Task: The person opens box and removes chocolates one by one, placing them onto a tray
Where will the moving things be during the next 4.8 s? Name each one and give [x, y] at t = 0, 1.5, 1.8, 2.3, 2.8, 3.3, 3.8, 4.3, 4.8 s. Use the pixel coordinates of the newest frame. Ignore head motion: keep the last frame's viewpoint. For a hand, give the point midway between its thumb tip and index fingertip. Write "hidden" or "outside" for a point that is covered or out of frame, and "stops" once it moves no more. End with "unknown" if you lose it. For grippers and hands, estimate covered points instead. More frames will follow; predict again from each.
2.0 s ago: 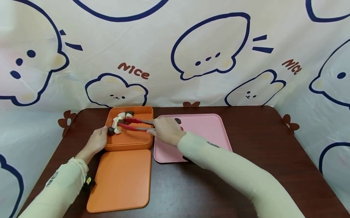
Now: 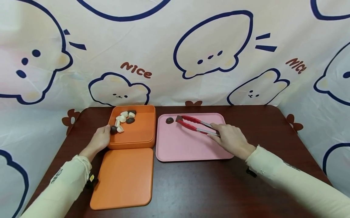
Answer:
red-tipped metal tongs: [198, 125] [198, 120] [186, 119] [164, 120] [152, 122] [146, 121] stops
square brown chocolate: [179, 119] [188, 119] stops
right hand: [206, 133] [203, 126] [192, 125] [170, 124] [155, 125] [150, 126] [149, 127] [149, 128] [149, 124]

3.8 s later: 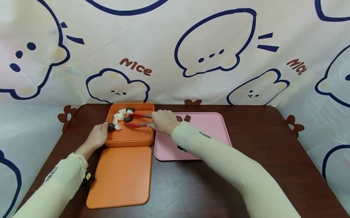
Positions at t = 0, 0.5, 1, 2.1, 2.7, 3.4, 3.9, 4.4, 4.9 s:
red-tipped metal tongs: [144, 121] [143, 122] [144, 120] [162, 117] [183, 118] [202, 120] [212, 122] [214, 123] [213, 124]
oval dark chocolate: [128, 119] [126, 121] [126, 119] [142, 111] [162, 110] [182, 112] [192, 113] [196, 116] [196, 119]
right hand: [148, 125] [147, 126] [148, 123] [168, 121] [186, 121] [209, 129] [219, 126] [221, 128] [221, 131]

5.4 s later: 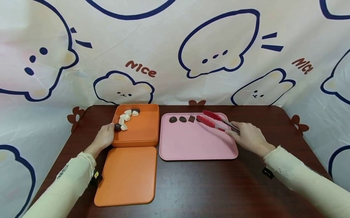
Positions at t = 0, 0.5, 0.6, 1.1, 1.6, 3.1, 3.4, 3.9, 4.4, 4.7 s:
red-tipped metal tongs: [218, 122] [210, 119] [206, 119] [189, 119] [173, 119] [152, 116] [153, 115] [149, 119] [153, 115] [153, 117]
right hand: [225, 128] [215, 125] [212, 125] [193, 123] [180, 123] [154, 121] [153, 121] [154, 124] [154, 119] [155, 121]

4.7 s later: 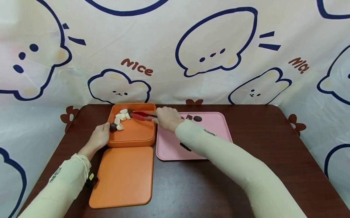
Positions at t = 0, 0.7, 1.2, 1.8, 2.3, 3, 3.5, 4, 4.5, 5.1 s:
red-tipped metal tongs: [149, 117] [149, 116] [147, 116] [148, 116] [149, 115] [152, 119] [159, 121] [176, 122] [199, 126] [215, 128]
rectangular dark chocolate: [130, 112] [133, 112] [134, 113] [133, 112] [132, 109] [132, 111] [138, 112] [153, 111] [176, 113] [193, 113]
right hand: [151, 120] [149, 121] [149, 120] [150, 122] [150, 120] [155, 124] [165, 128] [182, 130] [205, 135] [220, 135]

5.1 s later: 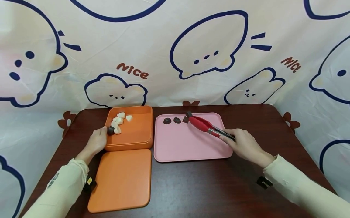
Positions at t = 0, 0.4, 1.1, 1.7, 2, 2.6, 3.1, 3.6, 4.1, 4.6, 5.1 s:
red-tipped metal tongs: [211, 128] [221, 128] [221, 128] [223, 128] [222, 128] [219, 121] [211, 118] [200, 116] [185, 119] [171, 123] [160, 124]
rectangular dark chocolate: [189, 114] [201, 115] [201, 118] stops
right hand: [216, 135] [226, 135] [225, 135] [227, 134] [226, 134] [223, 127] [217, 123] [206, 123] [190, 125] [177, 127] [166, 129]

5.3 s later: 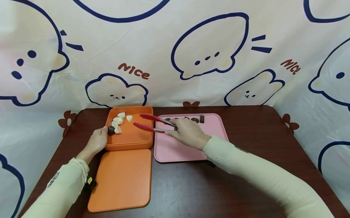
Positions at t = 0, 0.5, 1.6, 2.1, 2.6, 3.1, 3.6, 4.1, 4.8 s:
red-tipped metal tongs: [157, 125] [150, 126] [133, 132] [128, 131] [129, 130] [138, 127] [141, 126] [150, 126] [169, 124]
round dark chocolate: [111, 130] [111, 130] [111, 130] [111, 130] [112, 129] [119, 124] [121, 122] [129, 120] [148, 117]
right hand: [164, 130] [155, 131] [135, 135] [131, 134] [134, 134] [143, 132] [147, 131] [156, 130] [176, 129]

